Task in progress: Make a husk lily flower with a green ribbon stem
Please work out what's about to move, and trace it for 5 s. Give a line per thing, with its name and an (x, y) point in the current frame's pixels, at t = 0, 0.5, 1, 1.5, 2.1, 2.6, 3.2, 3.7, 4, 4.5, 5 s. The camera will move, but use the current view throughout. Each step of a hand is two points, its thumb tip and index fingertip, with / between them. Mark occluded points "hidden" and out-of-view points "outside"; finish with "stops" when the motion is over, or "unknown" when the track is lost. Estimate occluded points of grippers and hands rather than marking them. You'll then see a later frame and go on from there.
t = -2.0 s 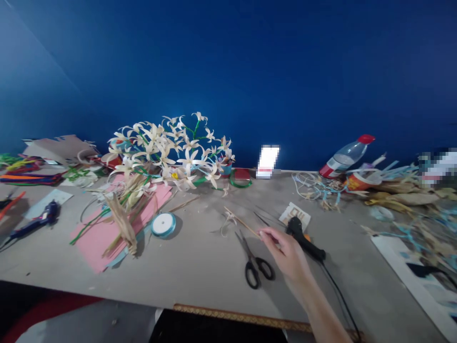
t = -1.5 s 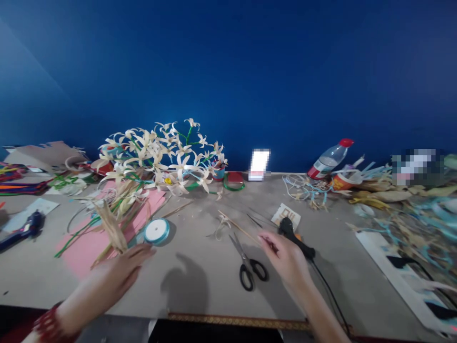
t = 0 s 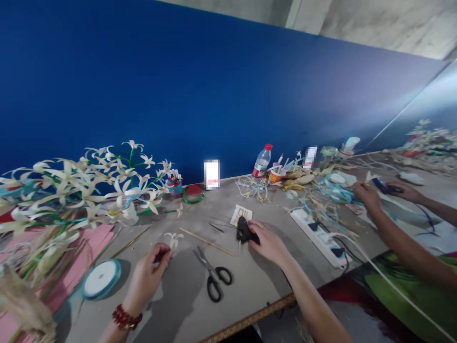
white husk lily flower: (173, 241) (183, 247) (181, 245) (170, 237) (160, 243) (164, 244) (166, 248) (166, 260) (164, 248) stops
black hot glue gun: (245, 231) (248, 220) (277, 205) (222, 247) (190, 266) (185, 267) (180, 279) (183, 289) (177, 281) stops
left hand: (171, 252)/(170, 254) (177, 260)/(177, 264) (177, 259)/(176, 264) (168, 252)/(168, 257) (159, 259)/(162, 265) (163, 261)/(166, 266) (162, 265)/(165, 269) (160, 270)/(166, 274) (162, 264)/(165, 267) stops
right hand: (254, 240)/(248, 231) (257, 225)/(251, 220) (277, 209)/(270, 212) (220, 259)/(219, 258) (193, 274)/(195, 275) (191, 276)/(195, 276) (193, 279)/(193, 280) (198, 285)/(195, 279) (193, 280)/(193, 283) stops

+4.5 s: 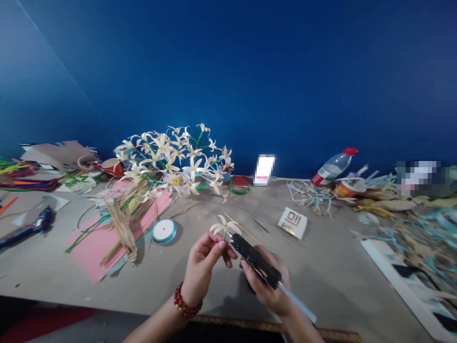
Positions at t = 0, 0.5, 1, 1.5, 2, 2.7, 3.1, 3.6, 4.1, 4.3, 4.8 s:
white husk lily flower: (226, 228) (225, 227) (223, 227) (223, 227) (209, 232) (206, 224) (205, 221) (217, 225) (221, 234) (224, 232) (225, 232)
black hot glue gun: (254, 260) (252, 260) (251, 260) (252, 261) (297, 241) (306, 251) stops
green ribbon: (239, 190) (239, 190) (239, 190) (239, 190) (239, 190) (239, 190) (236, 196) (232, 259) (233, 252) (233, 258) (231, 250)
left hand: (224, 241)/(224, 244) (223, 241)/(224, 245) (222, 241)/(224, 245) (223, 241)/(225, 248) (210, 246)/(211, 249) (207, 238)/(206, 241) (208, 234)/(207, 238) (218, 239)/(217, 243) (221, 249)/(221, 253) (223, 247)/(223, 253) (225, 248)/(224, 253)
right hand: (246, 263)/(247, 267) (245, 263)/(248, 269) (245, 264)/(250, 271) (246, 265)/(250, 270) (291, 252)/(290, 240) (250, 196)/(249, 192) (240, 200)/(239, 200) (248, 272)/(245, 272) (238, 245)/(239, 247) (239, 247)/(241, 246) (232, 243)/(236, 244)

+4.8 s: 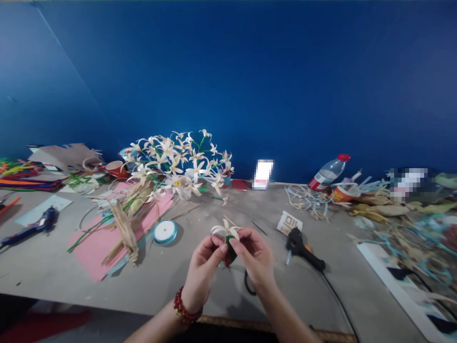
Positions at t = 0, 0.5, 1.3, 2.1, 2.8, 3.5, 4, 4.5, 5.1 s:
white husk lily flower: (226, 231) (227, 232) (227, 234) (230, 236) (233, 237) (227, 233) (231, 233) (232, 234) (235, 238)
green ribbon: (231, 249) (230, 249) (233, 247) (235, 247) (238, 246) (231, 242) (234, 244) (235, 245) (239, 244)
left hand: (226, 245)/(224, 251) (227, 248)/(225, 253) (228, 248)/(227, 255) (229, 251)/(228, 259) (231, 252)/(231, 258) (226, 247)/(224, 251) (230, 247)/(228, 249) stops
right hand: (232, 241)/(236, 242) (232, 241)/(235, 244) (232, 243)/(235, 244) (232, 244)/(233, 242) (232, 243)/(231, 241) (231, 246)/(234, 234) stops

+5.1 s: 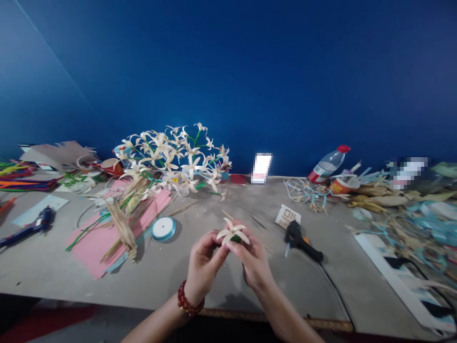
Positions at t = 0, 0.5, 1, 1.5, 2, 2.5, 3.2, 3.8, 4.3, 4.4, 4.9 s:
white husk lily flower: (232, 233) (231, 229) (231, 226) (228, 226) (226, 226) (222, 232) stops
green ribbon: (236, 240) (235, 239) (232, 238) (231, 236) (229, 238) (229, 240) (227, 244) (229, 244) (224, 247) (220, 252) (221, 246)
left hand: (229, 244)/(228, 245) (227, 244)/(225, 244) (219, 245)/(225, 240) (220, 241)/(226, 235) (221, 235)/(223, 234) (221, 237)/(222, 236) (220, 239)/(217, 231) (221, 240)/(220, 229) (221, 242)/(220, 241) (222, 241)/(220, 239) (221, 238)/(218, 236)
right hand: (228, 240)/(228, 229) (226, 240)/(228, 231) (228, 236)/(230, 233) (226, 237)/(228, 233) (226, 237)/(227, 230) (225, 240)/(226, 245) (231, 239)/(231, 243) (233, 241)/(232, 245) (230, 242)/(230, 246) (230, 241)/(231, 246) (230, 238)/(230, 240)

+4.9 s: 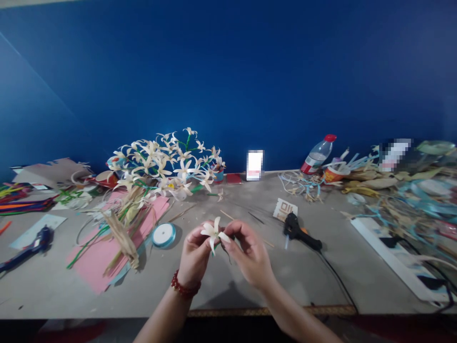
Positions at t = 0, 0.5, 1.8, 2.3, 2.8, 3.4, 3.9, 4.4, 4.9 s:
green ribbon: (218, 245) (214, 248) (227, 238) (227, 240) stops
left hand: (217, 237)/(215, 236) (214, 234)/(213, 235) (214, 238)/(215, 240) (212, 240)/(212, 243) (213, 238)/(210, 233) (214, 239)/(210, 238) (213, 238)/(211, 239) (213, 236)/(212, 225) (215, 235)/(211, 227)
right hand: (225, 236)/(226, 238) (223, 232)/(224, 233) (222, 234)/(225, 237) (220, 237)/(218, 240) (221, 238)/(218, 239) (221, 238)/(219, 242) (221, 241)/(217, 242) (222, 239)/(224, 246) (223, 237)/(226, 246)

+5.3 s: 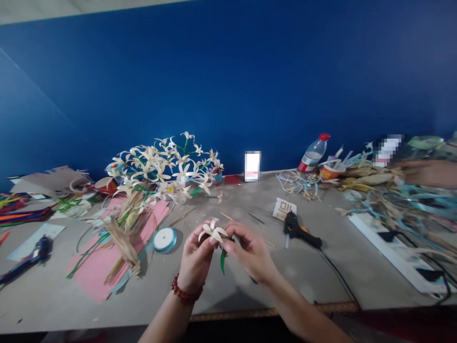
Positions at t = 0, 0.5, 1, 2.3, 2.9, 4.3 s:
white husk lily flower: (212, 232) (211, 232) (212, 227) (216, 225) stops
green ribbon: (223, 258) (217, 252) (223, 250) (220, 241) (221, 237) (224, 235)
left hand: (214, 239)/(212, 228) (214, 239)/(212, 232) (213, 233)/(212, 227) (219, 230)/(220, 226) stops
right hand: (222, 240)/(226, 248) (219, 241)/(227, 248) (221, 235)/(223, 244) (223, 231)/(228, 236) (223, 229)/(227, 235) (225, 227)/(227, 233)

